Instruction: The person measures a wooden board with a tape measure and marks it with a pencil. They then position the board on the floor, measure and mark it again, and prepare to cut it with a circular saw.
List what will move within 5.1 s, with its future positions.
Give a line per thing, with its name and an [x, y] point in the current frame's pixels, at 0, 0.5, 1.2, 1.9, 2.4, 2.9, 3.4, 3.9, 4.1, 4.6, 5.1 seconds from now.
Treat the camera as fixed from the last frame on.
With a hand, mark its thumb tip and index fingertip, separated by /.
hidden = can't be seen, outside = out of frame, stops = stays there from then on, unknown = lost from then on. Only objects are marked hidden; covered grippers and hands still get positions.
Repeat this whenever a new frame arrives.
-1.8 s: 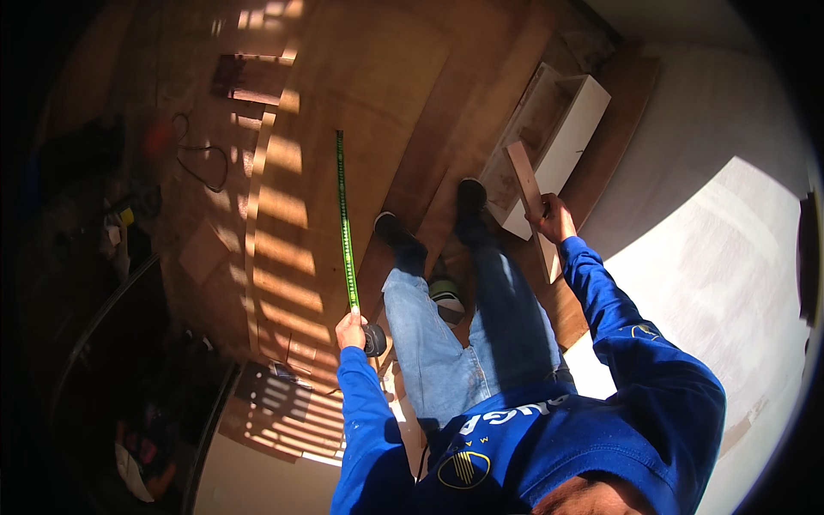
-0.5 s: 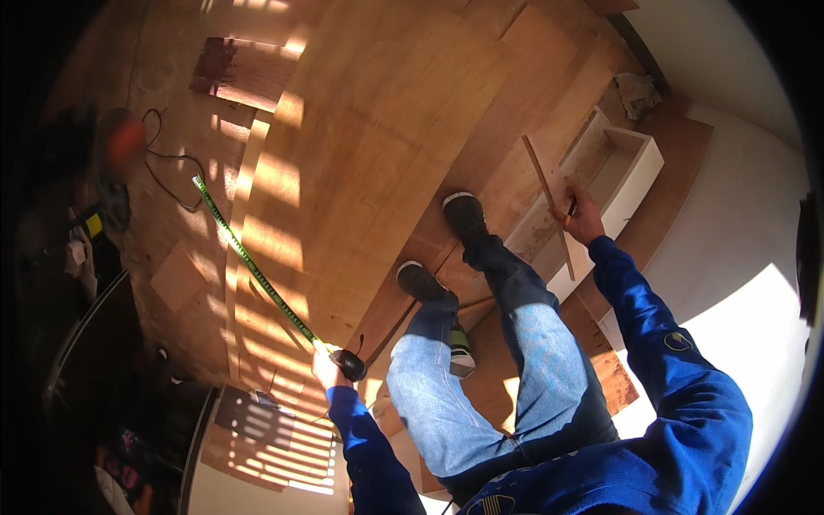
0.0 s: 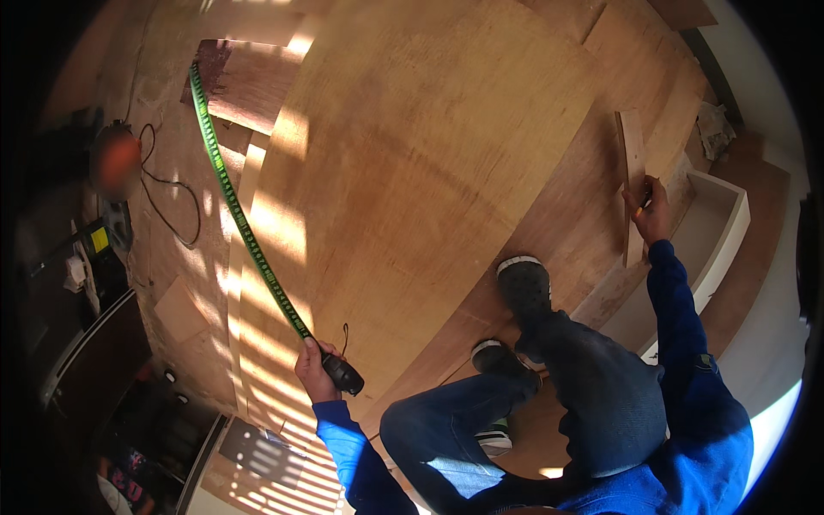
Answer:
black tape measure with green blade: [342, 375] [403, 265] [449, 292] [461, 300] stops
black pencil with orange end: [645, 203] [637, 184] [631, 188] [583, 199] [486, 183] [479, 188] [481, 185] [482, 187] stops
narrow wooden strip: [632, 187] [633, 168] [632, 168] [634, 187] stops
left hand: [305, 338]/[324, 350] [409, 208]/[405, 233] [453, 243]/[447, 265] [462, 253]/[452, 260] stops
right hand: [627, 191]/[645, 176] [624, 177]/[645, 168] [621, 179]/[644, 173] [560, 187]/[547, 180] [479, 214]/[475, 210] [479, 220]/[479, 216] [480, 215]/[483, 215] unknown

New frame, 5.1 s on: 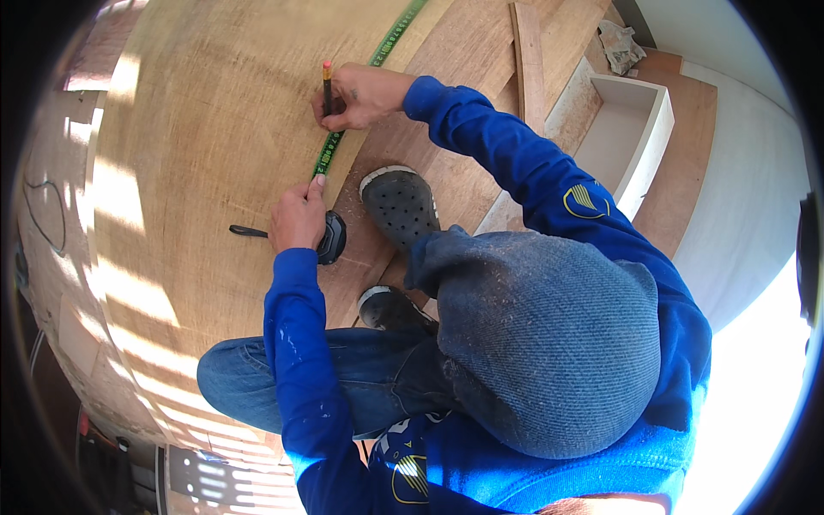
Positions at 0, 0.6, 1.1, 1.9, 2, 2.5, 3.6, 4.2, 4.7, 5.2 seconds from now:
black tape measure with green blade: [331, 237] [331, 237] [331, 239] [332, 242] [332, 242] [347, 233] [335, 222] [328, 148] [491, 56] [493, 53]
black pencil with orange end: [327, 93] [324, 93] [325, 93] [337, 92] [347, 64] [481, 71] [369, 161] [351, 164] [519, 57] [426, 42]
right hand: [329, 127]/[334, 125] [327, 128]/[334, 124] [327, 128]/[334, 124] [324, 98]/[323, 94] [320, 81]/[318, 76] [459, 41]/[448, 37] [332, 170]/[338, 172] [351, 158]/[346, 126] [494, 49]/[498, 57] [399, 35]/[397, 49]

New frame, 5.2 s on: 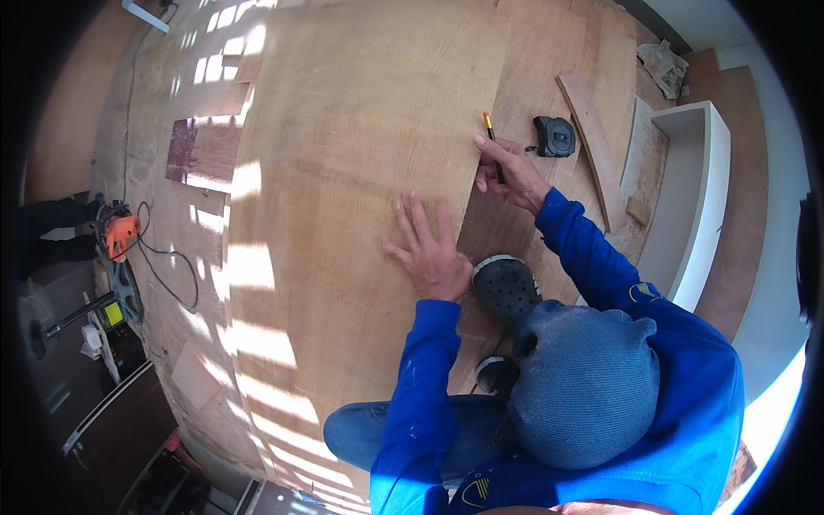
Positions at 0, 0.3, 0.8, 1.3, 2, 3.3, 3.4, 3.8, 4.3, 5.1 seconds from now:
black pencil with orange end: [494, 147] [430, 95] [402, 144] [396, 164] [635, 121] hidden hidden hidden [458, 250] [465, 270]
large yellowish plywood sheet: [348, 200] [306, 208] [261, 198] [265, 174] [258, 183] [314, 197] stops
reddish plywood plank with maroon end: [207, 152] [207, 152] [371, 176] [354, 199] [460, 114] [700, 100] [714, 108] [757, 152] [319, 288] [323, 283]
left hand: [451, 251]/[438, 197] [385, 246]/[362, 182] [321, 236]/[298, 173] [315, 244]/[296, 180] [284, 271]/[268, 206] [590, 142]/[592, 159] [627, 112]/[636, 127] [584, 16]/[591, 5] [214, 313]/[224, 299] [260, 286]/[259, 300]
right hand: [472, 147]/[474, 157] [400, 115]/[412, 129] [401, 169]/[418, 132] [385, 187]/[419, 169] [614, 124]/[642, 140] unknown

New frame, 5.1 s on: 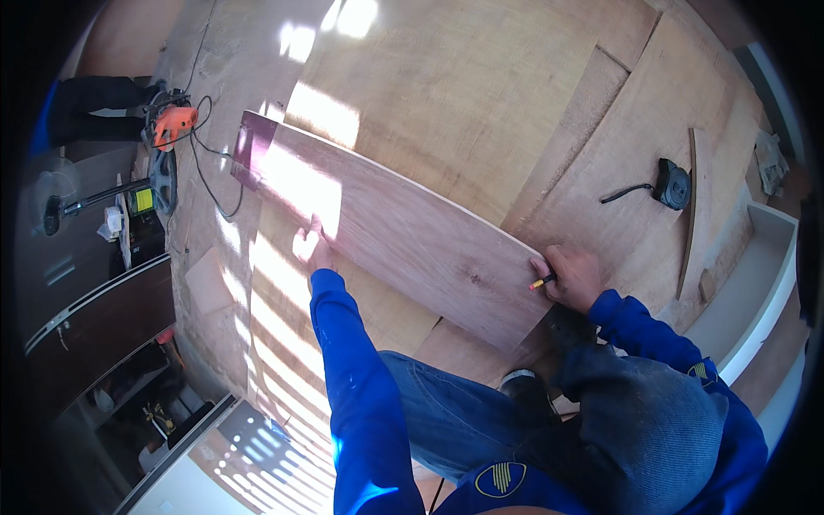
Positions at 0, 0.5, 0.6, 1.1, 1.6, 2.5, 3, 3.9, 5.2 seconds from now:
black pencil with orange end: [545, 279] [525, 273] [518, 270] [526, 273] [518, 279] [523, 277] [529, 275] [526, 275] [521, 276]
reddish plywood plank with maroon end: [380, 232] [378, 224] [374, 223] [375, 228] [378, 230] [376, 226] [367, 223] [366, 222] [376, 227]
left hand: [314, 217]/[307, 229] [308, 221]/[304, 221] [305, 221]/[302, 222] [301, 221]/[297, 222] [297, 220]/[297, 220] [298, 224]/[301, 220] [303, 222]/[299, 219] [298, 224]/[291, 218] [294, 221]/[295, 217]
right hand: [537, 265]/[552, 265] [519, 256]/[534, 259] [514, 254]/[529, 259] [523, 276]/[535, 260] [522, 280]/[532, 265] [527, 278]/[531, 260] [531, 279]/[533, 258] [530, 278]/[530, 258] [524, 278]/[529, 261]

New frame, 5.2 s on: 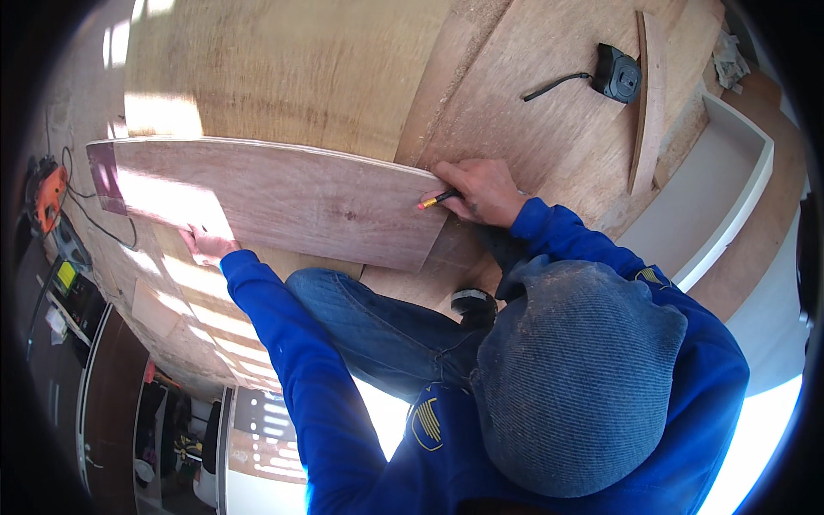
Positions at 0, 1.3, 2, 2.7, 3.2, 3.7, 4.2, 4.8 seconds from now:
black pencil with orange end: [438, 198] [445, 195] [446, 191] [440, 193] [460, 160] [283, 43] [140, 105] [163, 115]
reddish plywood plank with maroon end: [260, 198] [248, 192] [249, 196] [263, 197] [271, 195] [234, 176] [209, 181] hidden
left hand: [184, 225]/[185, 217] [191, 219]/[176, 229] [190, 130]/[153, 152] [173, 135]/[149, 152] [169, 151]/[154, 156] [178, 151]/[163, 158] [180, 150]/[166, 157] unknown
right hand: [442, 199]/[444, 179] [447, 197]/[445, 177] [453, 195]/[446, 175] [442, 196]/[442, 177] [457, 169]/[467, 160] [262, 53]/[276, 70] [134, 121]/[131, 117] [165, 134]/[163, 127]

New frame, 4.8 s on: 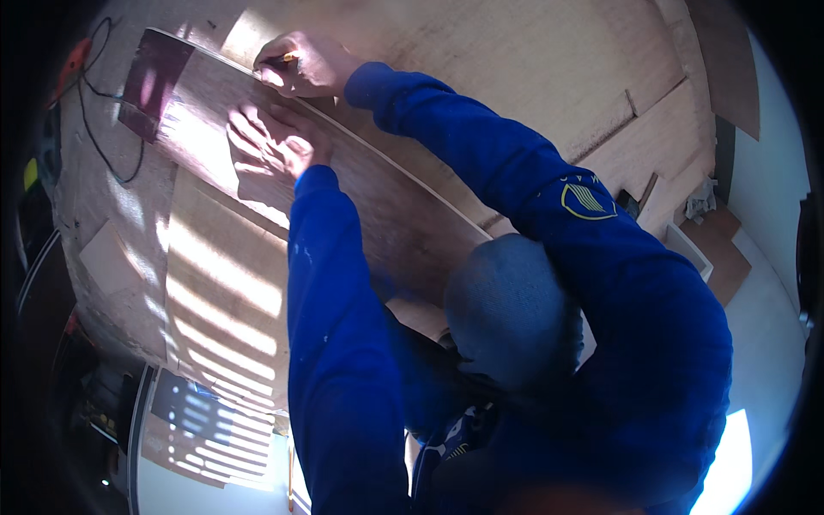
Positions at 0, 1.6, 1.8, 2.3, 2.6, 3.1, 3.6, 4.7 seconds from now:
black pencil with orange end: [279, 61] hidden [574, 272] [476, 236] [546, 203] [622, 218] [637, 282] [474, 208]
large yellowish plywood sheet: [451, 64] [451, 64] [451, 64] [451, 64] [451, 64] [451, 64] [356, 158] [307, 199]
reddish plywood plank with maroon end: hidden [327, 193] [324, 183] [317, 194] [375, 146] [503, 118] [612, 150] [398, 224]
right hand: [271, 83]/[268, 72] [527, 262]/[517, 252] [564, 276]/[557, 261] [460, 249]/[473, 231] [536, 209]/[540, 202] [615, 203]/[609, 210] [638, 265]/[626, 258] [475, 196]/[480, 195]

